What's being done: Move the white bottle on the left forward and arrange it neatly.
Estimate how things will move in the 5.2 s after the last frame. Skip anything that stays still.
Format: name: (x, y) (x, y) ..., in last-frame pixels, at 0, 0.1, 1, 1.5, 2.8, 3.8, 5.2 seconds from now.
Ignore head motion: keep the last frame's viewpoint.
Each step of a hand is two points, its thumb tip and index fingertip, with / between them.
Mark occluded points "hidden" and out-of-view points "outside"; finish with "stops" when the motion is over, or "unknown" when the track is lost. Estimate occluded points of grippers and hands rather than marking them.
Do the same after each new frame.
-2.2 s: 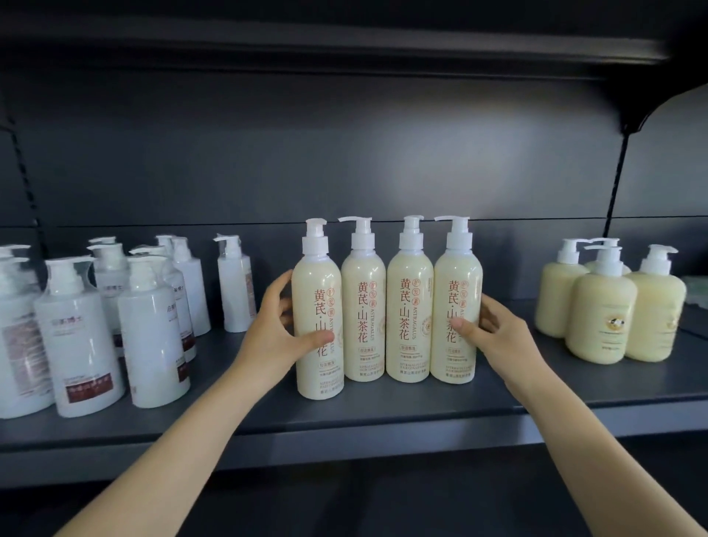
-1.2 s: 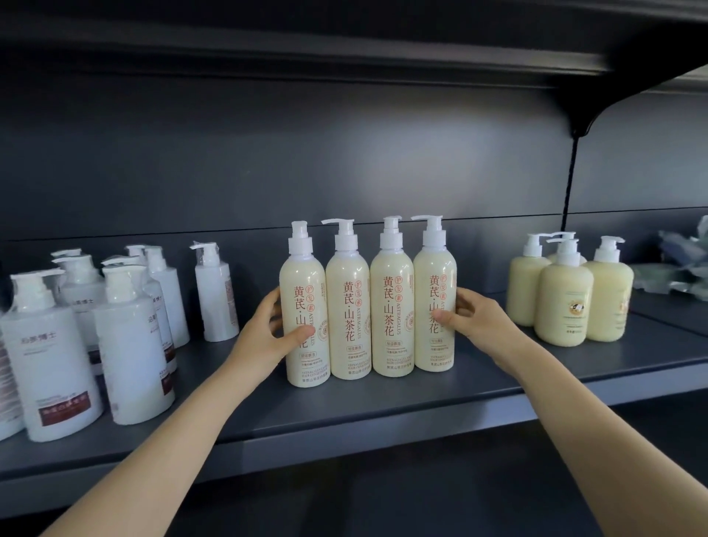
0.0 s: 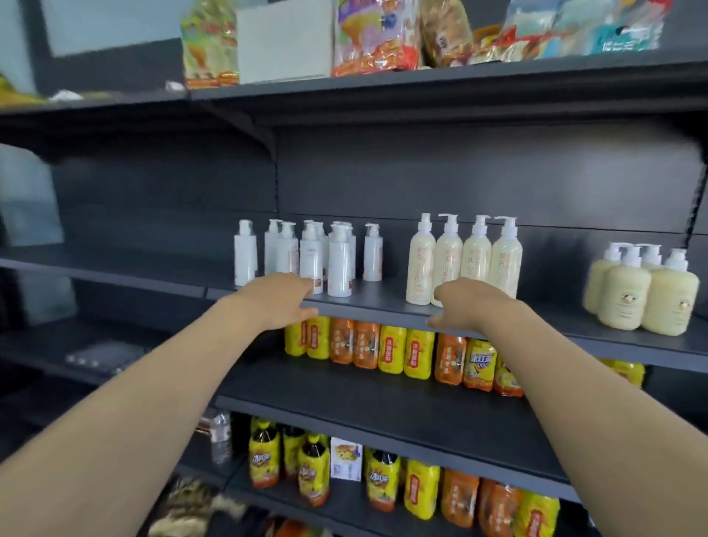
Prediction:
white pump bottle with red label: (311, 262) (311, 262) (311, 262) (316, 268) (340, 275) (351, 277) (366, 276)
white pump bottle with red label: (340, 264) (340, 264) (340, 264) (340, 268) (357, 270) (360, 270) (370, 239)
left hand: (320, 307)/(310, 294) (301, 298)/(292, 287) (292, 255)/(291, 251) (318, 242)/(310, 232) (332, 259)/(333, 245) (338, 267)/(339, 252) (316, 210)/(310, 209)
right hand: (427, 317)/(439, 306) (405, 310)/(414, 296) (334, 265)/(350, 260) (338, 244)/(337, 242) (349, 259)/(363, 252) (357, 269)/(362, 258) (372, 222)/(389, 217)

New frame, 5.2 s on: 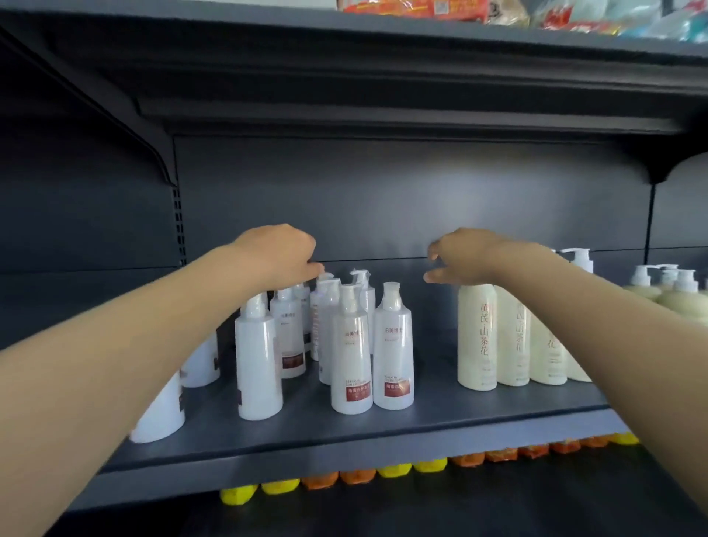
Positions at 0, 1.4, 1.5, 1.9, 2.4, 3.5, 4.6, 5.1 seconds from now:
white pump bottle with red label: hidden (326, 301) (330, 301) (334, 301) (332, 299) (335, 297) (342, 300) (341, 301)
left hand: (323, 262)/(301, 261) (328, 279)/(329, 278) (333, 279)/(332, 278) (338, 275)/(343, 273) (339, 277)/(340, 275) (332, 276)/(342, 271) (343, 279)/(340, 277) (342, 278)/(342, 277)
right hand: (422, 273)/(436, 263) (361, 276)/(359, 273) (361, 277)/(360, 273) (361, 272)/(357, 272) (360, 271)/(366, 273) (359, 278)/(354, 268) (356, 276)/(370, 273) (361, 279)/(359, 272)

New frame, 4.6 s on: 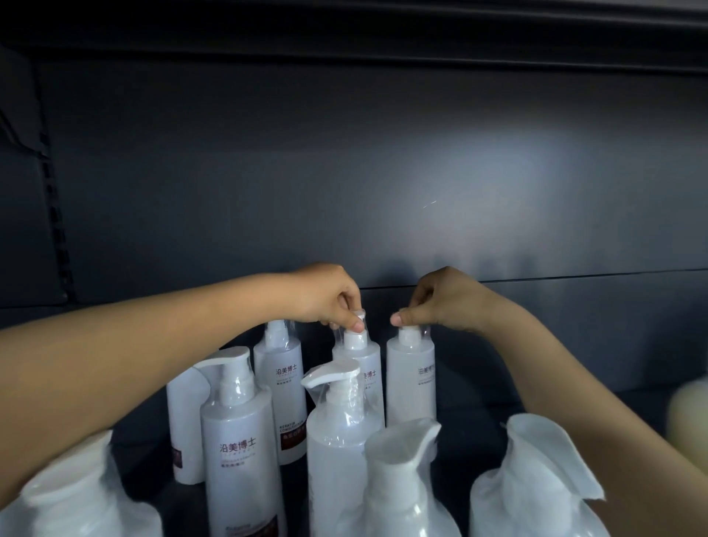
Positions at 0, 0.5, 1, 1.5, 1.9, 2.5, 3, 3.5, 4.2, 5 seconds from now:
white pump bottle with red label: (360, 360) (358, 364) (359, 364) (360, 364) (393, 358) (418, 418) (361, 374) (365, 372) (358, 371) (367, 352)
white pump bottle with red label: (410, 376) (412, 379) (411, 383) (413, 380) (455, 390) (508, 436) (444, 391) (423, 378) (421, 381) (448, 358)
left hand: (362, 329)/(355, 322) (361, 328)/(359, 324) (362, 330)/(356, 325) (365, 323)/(360, 326) (398, 291)/(394, 295) (419, 361)/(418, 355) (374, 340)/(370, 327) (369, 310)/(362, 305) (359, 319)/(348, 308) (408, 263)/(375, 258)
right hand: (387, 323)/(411, 316) (396, 331)/(392, 314) (395, 336)/(391, 317) (397, 320)/(402, 328) (432, 303)/(435, 309) (456, 337)/(450, 338) (424, 325)/(427, 330) (405, 306)/(412, 311) (403, 311)/(411, 313) (474, 302)/(466, 273)

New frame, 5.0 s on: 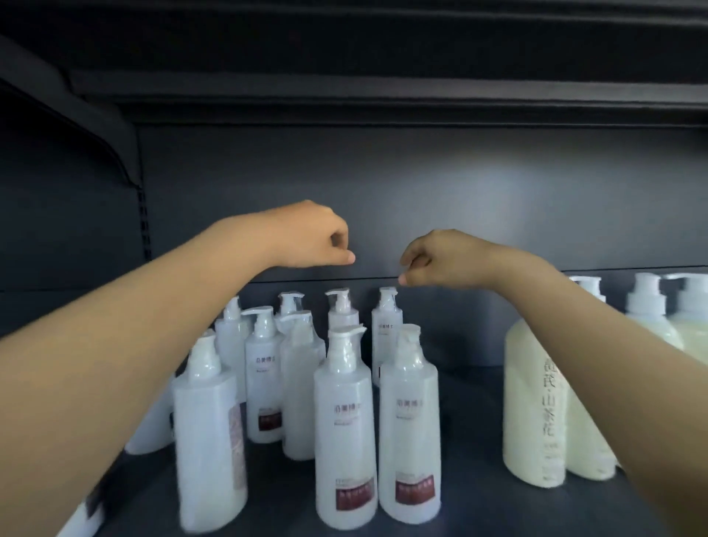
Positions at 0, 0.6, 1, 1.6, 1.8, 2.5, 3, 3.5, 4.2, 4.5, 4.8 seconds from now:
white pump bottle with red label: (345, 441) (324, 408) (335, 412) (357, 351) (351, 337) (345, 355) stops
white pump bottle with red label: (409, 437) (405, 426) (406, 425) (410, 354) (399, 355) (397, 356) (389, 355) stops
left hand: (356, 252)/(343, 251) (350, 381)/(322, 362) (361, 393)/(332, 379) (371, 320)/(346, 317) (367, 319)/(344, 310) (358, 331)/(340, 328) (351, 332)/(335, 323) (353, 335)/(330, 323) (361, 395)/(344, 393) (367, 447)/(344, 426) outside/(305, 480)
right hand: (397, 275)/(400, 262) (411, 390)/(418, 350) (396, 400)/(411, 355) (400, 328)/(415, 316) (391, 332)/(402, 324) (390, 336)/(400, 321) (380, 333)/(398, 315) (385, 341)/(396, 320) (411, 380)/(418, 367) (437, 445)/(438, 407) (439, 535)/(448, 488)

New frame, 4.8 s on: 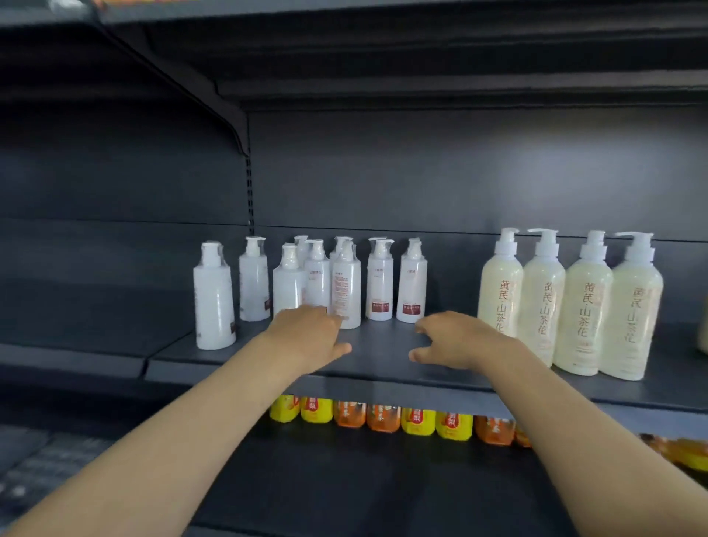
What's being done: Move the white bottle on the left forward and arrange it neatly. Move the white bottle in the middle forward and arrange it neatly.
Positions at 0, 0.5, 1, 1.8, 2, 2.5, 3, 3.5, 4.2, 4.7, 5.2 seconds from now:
white pump bottle with red label: (214, 302) (214, 302) (214, 302) (219, 303) (221, 303) (224, 302) stops
white pump bottle with red label: (289, 286) (289, 286) (289, 286) (283, 302) (284, 303) (279, 302) (268, 306) (267, 307) (267, 307) (268, 307) (278, 308)
left hand: (353, 338)/(340, 317) (209, 322)/(191, 308) (185, 270)/(183, 257) (230, 276)/(224, 265) (226, 280)/(223, 268) (212, 277)/(227, 278) (223, 295)/(222, 285) (222, 295)/(224, 286) (224, 295)/(225, 286) (222, 296)/(223, 286) (228, 301)/(225, 286)
right hand: (407, 353)/(420, 341) (319, 331)/(330, 298) (280, 269)/(308, 249) (272, 269)/(300, 263) (278, 274)/(294, 267) (280, 284)/(281, 273) (254, 292)/(272, 283) (252, 295)/(280, 282) (265, 299)/(271, 291) (259, 304)/(279, 292) (272, 307)/(287, 294)

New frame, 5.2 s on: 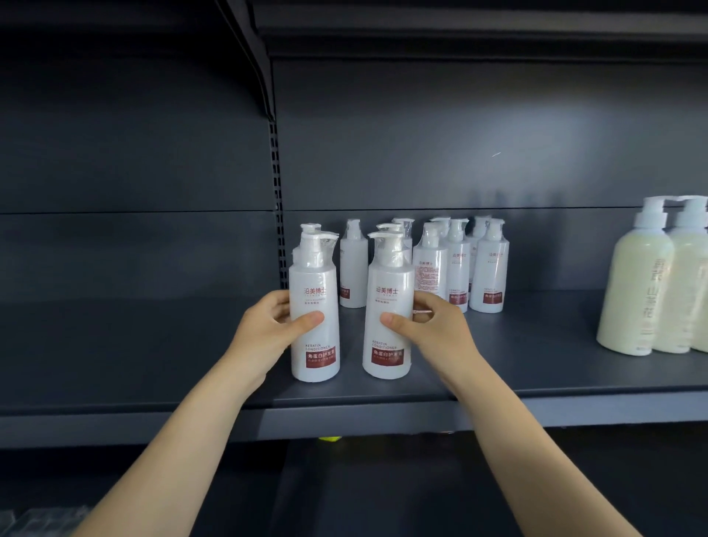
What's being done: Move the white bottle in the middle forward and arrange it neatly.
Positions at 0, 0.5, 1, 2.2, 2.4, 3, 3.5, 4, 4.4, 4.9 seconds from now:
white pump bottle with red label: (314, 318) (464, 297) (484, 285) (472, 285) stops
white pump bottle with red label: (388, 316) (523, 302) (520, 286) (513, 285) stops
white pump bottle with red label: (394, 265) (394, 265) (394, 265) (394, 265) (394, 265) (394, 265) (394, 265) (394, 282) (384, 304) (384, 306)
white pump bottle with red label: (429, 269) (429, 269) (429, 269) (429, 269) (429, 269) (429, 269) (429, 269) (429, 279) (432, 302) (429, 301)
left hand: (318, 314)/(306, 292) (470, 290)/(446, 271) (491, 278)/(467, 269) (472, 304)/(449, 314) (448, 312)/(422, 316) (381, 255)/(355, 261) (394, 216)/(377, 222) (401, 231)/(394, 230) (389, 233)/(385, 237) (386, 258)/(387, 251)
right hand: (383, 316)/(392, 296) (514, 303)/(521, 287) (514, 282)/(519, 274) (520, 309)/(534, 313) (516, 336)/(521, 323) (447, 256)/(448, 237) (421, 235)/(408, 220) (421, 235)/(411, 221) (423, 242)/(423, 231) (427, 266)/(422, 248)

